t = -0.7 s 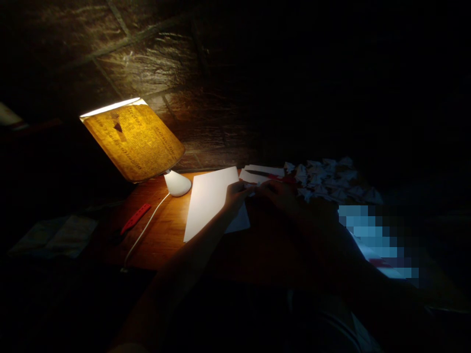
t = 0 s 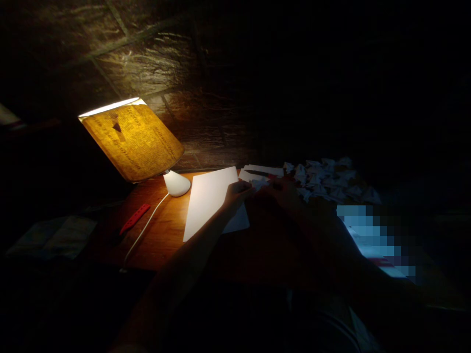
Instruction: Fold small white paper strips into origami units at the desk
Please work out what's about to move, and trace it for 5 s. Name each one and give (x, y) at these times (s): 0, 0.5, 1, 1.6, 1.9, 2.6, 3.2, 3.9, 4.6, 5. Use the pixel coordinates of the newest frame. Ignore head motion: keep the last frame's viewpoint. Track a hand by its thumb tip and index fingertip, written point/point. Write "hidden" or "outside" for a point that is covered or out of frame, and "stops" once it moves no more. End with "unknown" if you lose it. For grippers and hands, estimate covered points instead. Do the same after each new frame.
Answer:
small white folded paper piece: (258, 184) (259, 184) (258, 187) (260, 183) (256, 186) (257, 188) stops
left hand: (259, 188)/(252, 192) (255, 183)/(251, 190) (257, 186)/(249, 188) (257, 185)/(247, 188) (254, 182)/(249, 185) (253, 184)/(248, 186) (254, 197)/(250, 191) stops

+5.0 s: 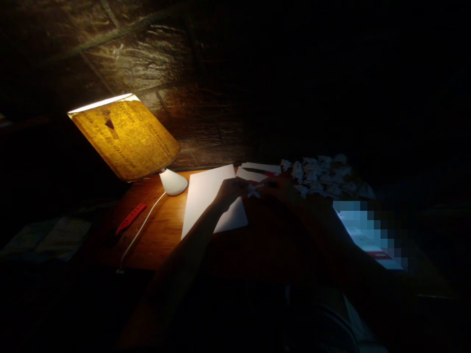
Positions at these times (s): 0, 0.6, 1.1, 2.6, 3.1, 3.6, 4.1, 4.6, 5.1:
left hand: (253, 191)/(248, 186) (253, 183)/(250, 180) (254, 188)/(248, 185) (254, 196)/(259, 194) stops
right hand: (256, 189)/(259, 189) (257, 186)/(262, 189) (259, 194)/(256, 189) (260, 199)/(260, 194) (259, 195)/(261, 192) stops

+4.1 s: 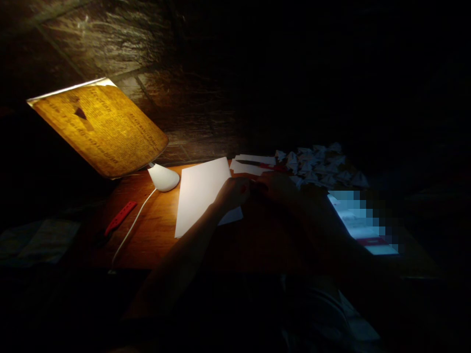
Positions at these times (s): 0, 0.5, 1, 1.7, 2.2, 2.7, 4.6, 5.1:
right hand: (255, 186)/(256, 186) (255, 186)/(256, 187) (256, 186)/(257, 187) (258, 186)/(257, 186) (258, 187)/(257, 188) (258, 185)/(258, 187) (245, 183)/(250, 174) (262, 186)/(263, 174)

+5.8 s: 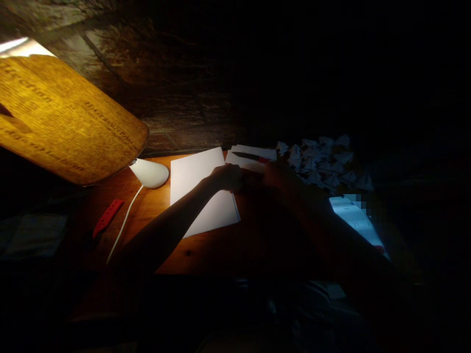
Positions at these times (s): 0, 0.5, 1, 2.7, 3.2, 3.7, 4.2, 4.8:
small white folded paper piece: hidden (248, 184) (246, 201) hidden hidden hidden (245, 201) (245, 204)
left hand: (240, 188)/(235, 193) (248, 183)/(242, 188) (245, 207)/(239, 210) (245, 203)/(242, 197) (245, 205)/(239, 202) (243, 206)/(239, 203) (244, 207)/(245, 199) (248, 207)/(249, 206)
right hand: (258, 184)/(262, 172) (257, 187)/(256, 184) (254, 202)/(253, 202) (258, 200)/(257, 196) (255, 202)/(254, 198) (256, 202)/(255, 199) (255, 204)/(257, 199) (255, 199)/(253, 199)

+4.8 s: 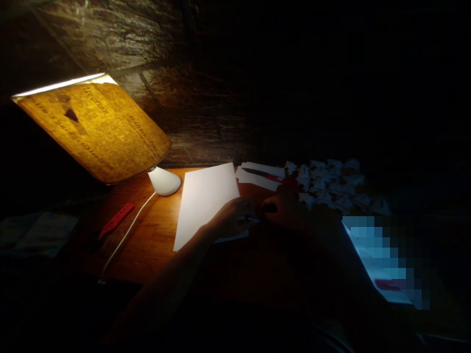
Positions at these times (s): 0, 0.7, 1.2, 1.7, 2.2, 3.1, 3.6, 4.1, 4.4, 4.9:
small white folded paper piece: (252, 219) (248, 205) (248, 203) (246, 206) (247, 199) (245, 203) (246, 199) stops
left hand: (255, 222)/(255, 222) (250, 205)/(250, 206) (257, 204)/(249, 203) (252, 203)/(243, 205) (253, 201)/(248, 207) (246, 202)/(240, 208) (251, 200)/(244, 206) (249, 195)/(244, 206) (249, 194)/(246, 201) (250, 199)/(247, 197)
right hand: (262, 215)/(260, 214) (252, 204)/(253, 204) (251, 199)/(254, 205) (252, 201)/(253, 205) (254, 198)/(252, 199) (246, 202)/(249, 210) (249, 204)/(247, 202) (249, 202)/(246, 204) (249, 197)/(251, 190) (249, 199)/(253, 201)

